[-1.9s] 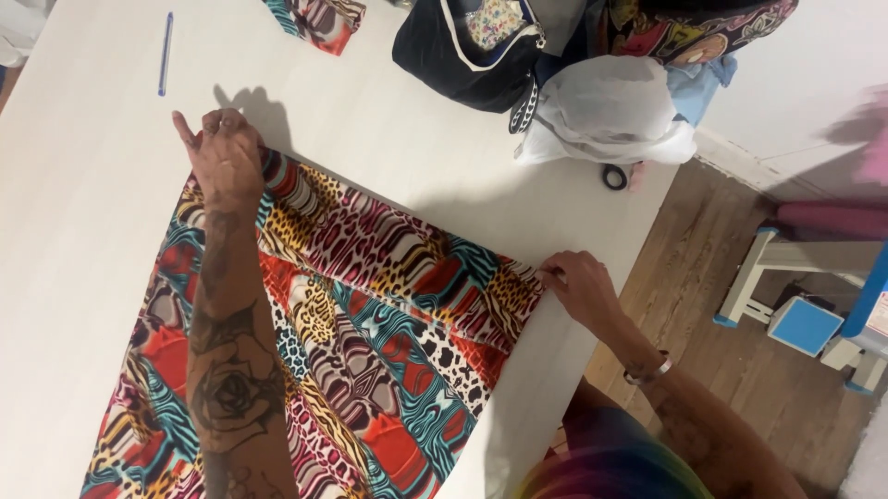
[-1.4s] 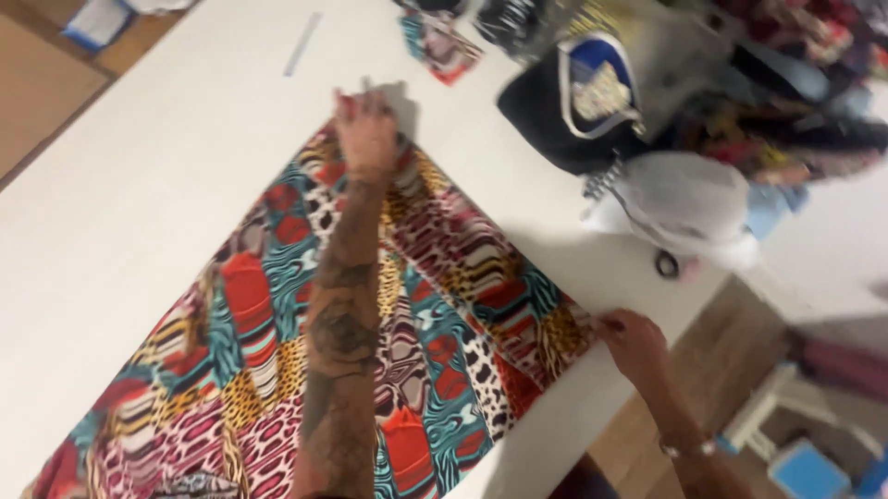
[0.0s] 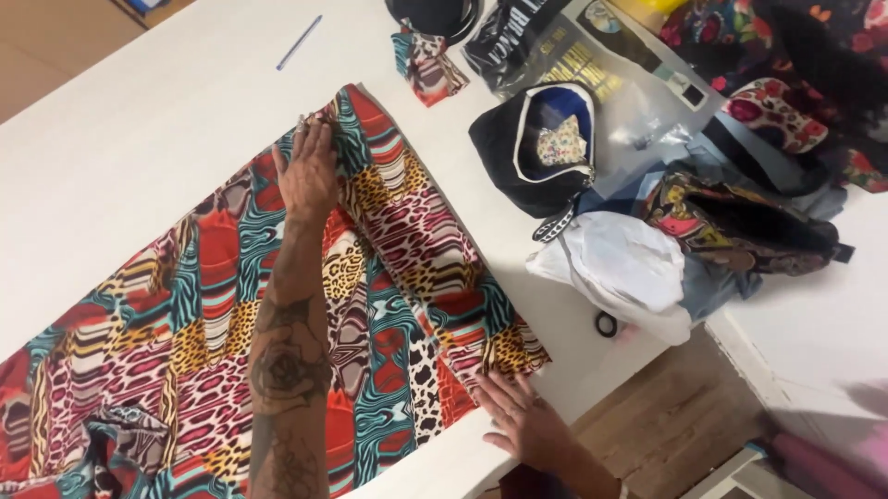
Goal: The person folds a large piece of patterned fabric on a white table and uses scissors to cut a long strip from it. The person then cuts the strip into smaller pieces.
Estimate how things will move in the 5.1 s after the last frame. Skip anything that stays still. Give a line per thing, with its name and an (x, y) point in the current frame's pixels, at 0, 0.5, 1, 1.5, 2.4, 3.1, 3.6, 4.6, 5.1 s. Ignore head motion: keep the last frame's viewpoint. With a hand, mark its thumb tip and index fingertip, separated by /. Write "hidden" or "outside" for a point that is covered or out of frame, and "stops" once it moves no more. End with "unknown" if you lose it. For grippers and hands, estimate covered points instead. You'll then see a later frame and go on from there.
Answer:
black-handled scissors: (606, 323) (606, 323) (621, 321) (633, 287) (681, 392) outside (562, 330) (785, 221) (521, 469)
crumpled patterned fabric scrap: hidden hidden hidden hidden (622, 373) (597, 360) (594, 335) (597, 289) (597, 289)
left hand: (329, 150)/(325, 122) (367, 394)/(360, 382) outside outside outside outside/(475, 488) (486, 403)/(466, 370) outside (464, 477)/(461, 462)
right hand: (481, 441)/(472, 389) (618, 329)/(619, 328) (616, 334)/(641, 324) (629, 293)/(655, 296) (675, 419)/(662, 396) outside (555, 374)/(553, 342) (800, 276)/(809, 293) (526, 498)/outside

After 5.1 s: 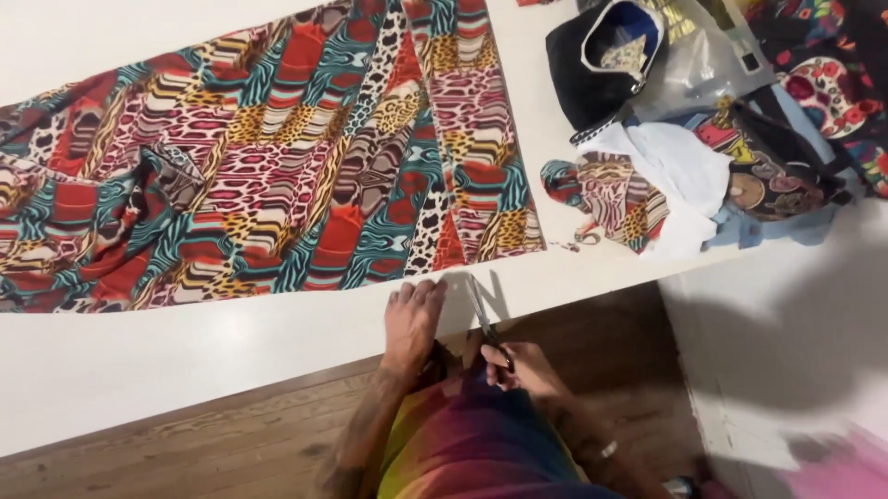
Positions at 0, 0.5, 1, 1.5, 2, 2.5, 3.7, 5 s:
black-handled scissors: (486, 324) (485, 315) (484, 308) (479, 308) (479, 302) (476, 295) (468, 262) (455, 224)
left hand: (441, 297)/(443, 283) (452, 273)/(459, 266) (456, 272)/(460, 264) (454, 272)/(460, 262) (454, 273)/(460, 264) (455, 270)/(462, 262) (452, 268)/(461, 261) (454, 268)/(458, 272)
right hand: (481, 348)/(489, 364) (472, 330)/(487, 348) (467, 319)/(484, 335) (464, 322)/(478, 337) (464, 317)/(480, 333) (460, 310)/(476, 323) (452, 280)/(468, 294) (438, 237)/(454, 254)

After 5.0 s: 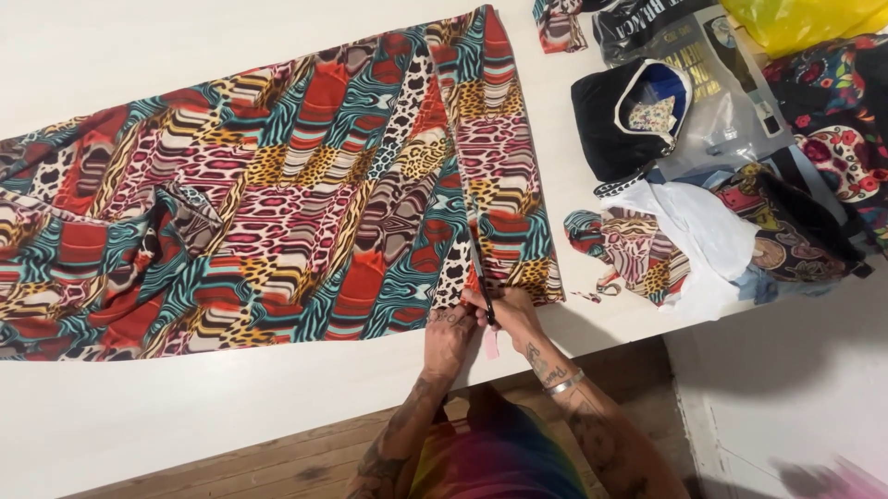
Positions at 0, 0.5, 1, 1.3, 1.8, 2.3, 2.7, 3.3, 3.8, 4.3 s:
black-handled scissors: (480, 277) (477, 266) (474, 253) (473, 238) (469, 220) (465, 205) (461, 189) (455, 168) (456, 165) (451, 149)
left hand: (474, 316)/(477, 318) (479, 317)/(483, 314) (478, 318)/(481, 315) (474, 326)/(482, 315) (479, 326)/(484, 318) (483, 321)/(484, 319) (483, 319)/(483, 320) (485, 318)/(483, 317) (508, 326)/(514, 293) (507, 328)/(514, 299)
right hand: (464, 292)/(478, 307) (460, 277)/(474, 292) (454, 255)/(469, 278) (454, 255)/(465, 265) (448, 233)/(459, 251) (445, 216)/(461, 239) (442, 202)/(453, 217) (435, 177)/(448, 193) (437, 174)/(447, 191) (431, 159)/(445, 180)

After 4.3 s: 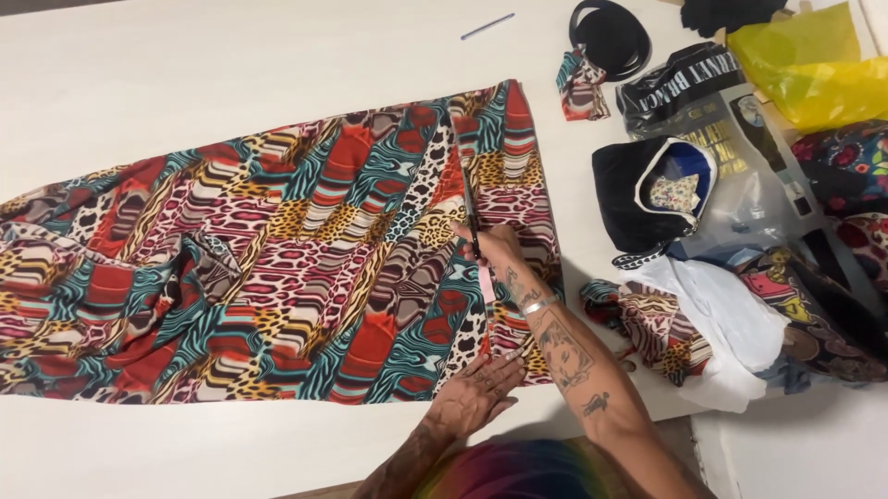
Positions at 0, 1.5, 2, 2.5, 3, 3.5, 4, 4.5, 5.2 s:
black-handled scissors: (470, 216) (464, 172) (461, 160) (459, 150) (457, 148) (448, 121) (445, 103) (543, 136) (595, 289)
left hand: (517, 402)/(526, 371) (513, 406)/(525, 375) (512, 406)/(525, 375) (511, 406)/(524, 375) (509, 405)/(523, 375) (509, 406)/(524, 376) (508, 401)/(523, 373) (505, 404)/(521, 378) (245, 275)/(194, 252)
right hand: (450, 225)/(462, 245) (442, 181)/(455, 198) (441, 168)/(450, 183) (439, 154)/(451, 171) (437, 154)/(448, 173) (427, 131)/(440, 153) (425, 115)/(436, 136) (522, 134)/(522, 155) (568, 302)/(586, 295)

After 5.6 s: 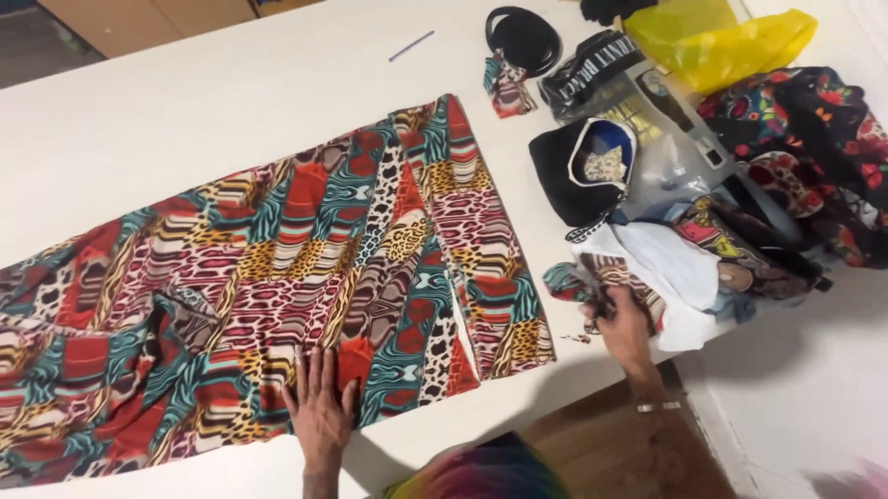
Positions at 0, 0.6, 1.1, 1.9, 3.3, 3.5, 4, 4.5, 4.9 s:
large patterned fabric: (243, 305) (177, 351) (215, 299) stops
patterned fabric strip: (476, 236) (476, 236) (476, 236) (470, 232) (474, 233) (475, 237) (423, 264) (439, 280) (449, 294)
black-handled scissors: (597, 294) (650, 319) (673, 348) (458, 377) (470, 368) (465, 367) (395, 415) (521, 485) (500, 479)
left hand: (353, 378)/(325, 347) (170, 403)/(179, 391) (435, 291)/(424, 247) (405, 127)/(380, 112) (413, 125)/(396, 117) (399, 135)/(393, 139) (305, 137)/(342, 137) (453, 333)/(438, 299) (470, 374)/(443, 336)
right hand: (582, 304)/(604, 290) (611, 331)/(641, 328) (666, 349)/(695, 355) (509, 381)/(498, 359) (482, 403)/(498, 386) (489, 399)/(495, 383) (429, 439)/(430, 418) outside outside

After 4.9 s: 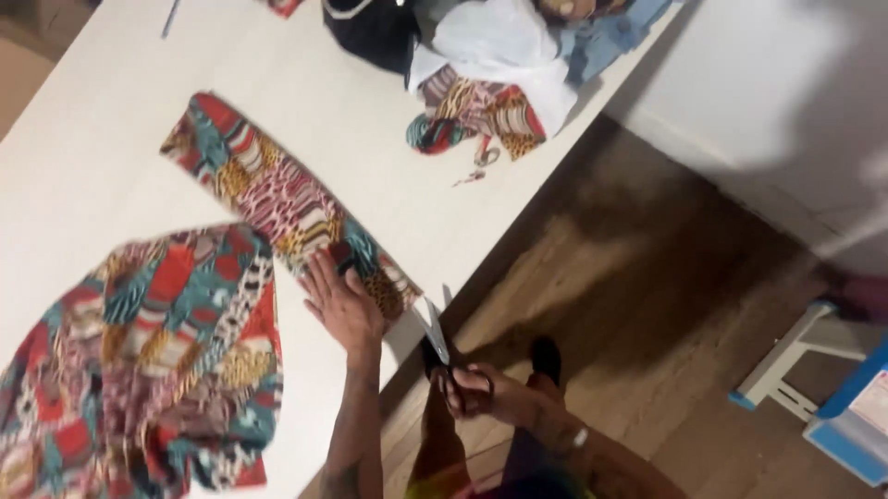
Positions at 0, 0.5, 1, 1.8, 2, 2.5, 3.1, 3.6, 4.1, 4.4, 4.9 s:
patterned fabric strip: (289, 205) (286, 210) (284, 202) (287, 204) (285, 206) (288, 213) (301, 233) stops
black-handled scissors: (444, 355) (448, 339) (450, 336) (444, 317) (443, 315) (447, 328) (459, 381) (452, 368) (434, 351) stops
left hand: (346, 269)/(317, 251) (355, 280)/(326, 271) (356, 279)/(328, 268) (358, 279)/(327, 269) (359, 279)/(327, 270) (360, 291)/(329, 278) (365, 322)/(337, 306) (366, 324)/(338, 308) (363, 323)/(334, 305) (373, 312)/(340, 299) (375, 314)/(342, 300)
right hand: (455, 372)/(439, 389) (461, 352)/(462, 371) (467, 346)/(465, 367) (454, 317)/(448, 342) (452, 318)/(452, 338) (457, 348)/(475, 356) (479, 389)/(481, 414) (468, 377)/(473, 399) (446, 362)/(447, 382) (443, 360)/(447, 380) (439, 370)/(453, 381)

